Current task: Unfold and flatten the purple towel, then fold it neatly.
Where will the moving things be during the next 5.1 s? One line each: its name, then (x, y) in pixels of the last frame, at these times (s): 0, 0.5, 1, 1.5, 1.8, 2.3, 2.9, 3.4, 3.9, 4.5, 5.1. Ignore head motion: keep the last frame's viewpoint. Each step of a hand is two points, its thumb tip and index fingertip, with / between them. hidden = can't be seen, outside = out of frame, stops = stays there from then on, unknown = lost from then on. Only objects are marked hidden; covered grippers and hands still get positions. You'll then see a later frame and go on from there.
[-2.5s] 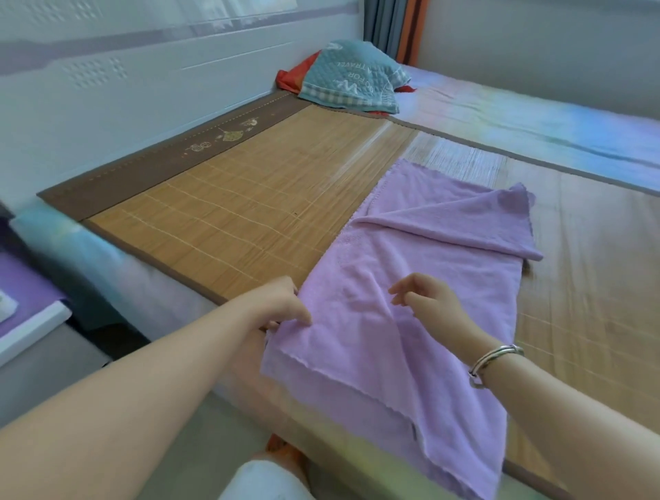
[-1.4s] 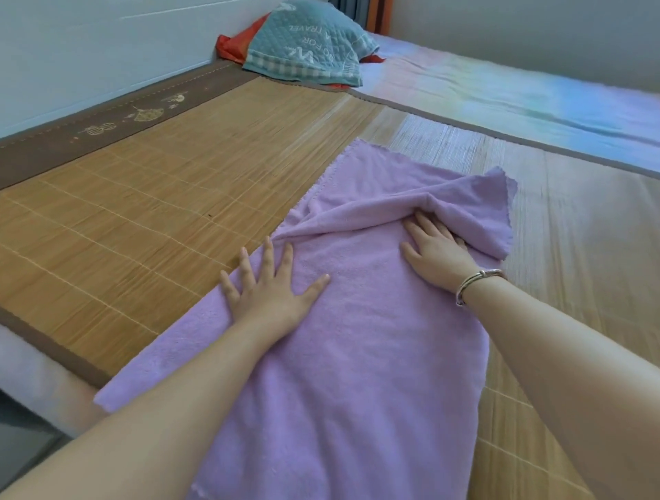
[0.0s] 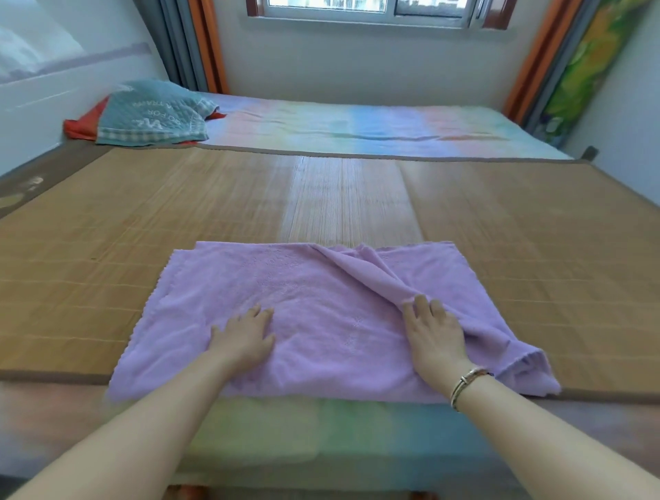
purple towel: (328, 314) (326, 300) (380, 294) (371, 300) (356, 299) (329, 289) (270, 319) (254, 317) (252, 325) (321, 303) (320, 314)
left hand: (273, 331)/(271, 304) (393, 311)/(410, 283) (405, 235)/(402, 242) (392, 247)/(381, 250) (373, 240)/(361, 229) (147, 286)/(145, 282) (185, 268)/(175, 268) (178, 269)/(161, 268) (155, 313)/(155, 329) (125, 367)/(109, 369) (218, 394)/(243, 333)
right hand: (430, 362)/(417, 319) (459, 330)/(473, 323) (494, 242)/(492, 238) (461, 255)/(468, 250) (439, 263)/(437, 244) (236, 264)/(228, 256) (206, 230)/(196, 232) (183, 217)/(175, 218) (173, 258)/(173, 248) (290, 317)/(278, 296) (417, 391)/(383, 333)

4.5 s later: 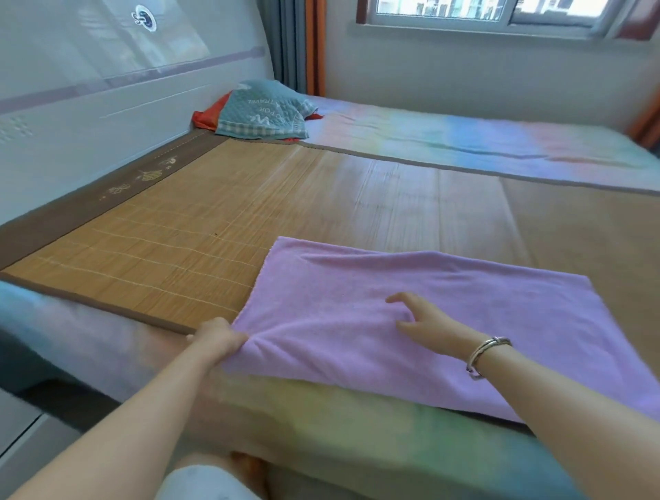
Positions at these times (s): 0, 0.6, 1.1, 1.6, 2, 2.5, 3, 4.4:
purple towel: (433, 314) (420, 325) (423, 317) (431, 330) (423, 340) (394, 337) (410, 331) (396, 339)
left hand: (244, 336)/(228, 334) (323, 381)/(348, 328) (306, 332)/(318, 342) (303, 262)/(309, 262) (393, 291)/(382, 270) (414, 317)/(405, 290) (482, 342)/(468, 313) (341, 270)/(332, 268)
right hand: (399, 322)/(385, 299) (533, 431)/(494, 359) (563, 376)/(549, 377) (563, 317)/(552, 311) (490, 312)/(489, 292) (623, 367)/(631, 344) (628, 344)/(607, 351) (468, 313)/(477, 301)

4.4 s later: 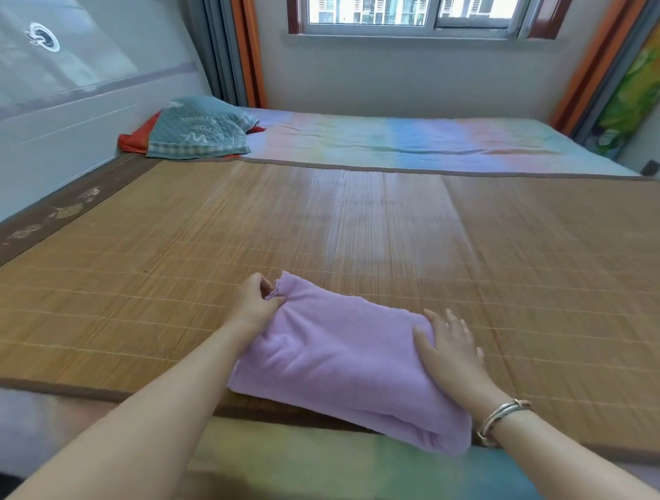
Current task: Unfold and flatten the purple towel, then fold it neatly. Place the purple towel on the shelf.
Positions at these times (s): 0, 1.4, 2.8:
right hand: (416, 326)/(425, 310) outside unknown

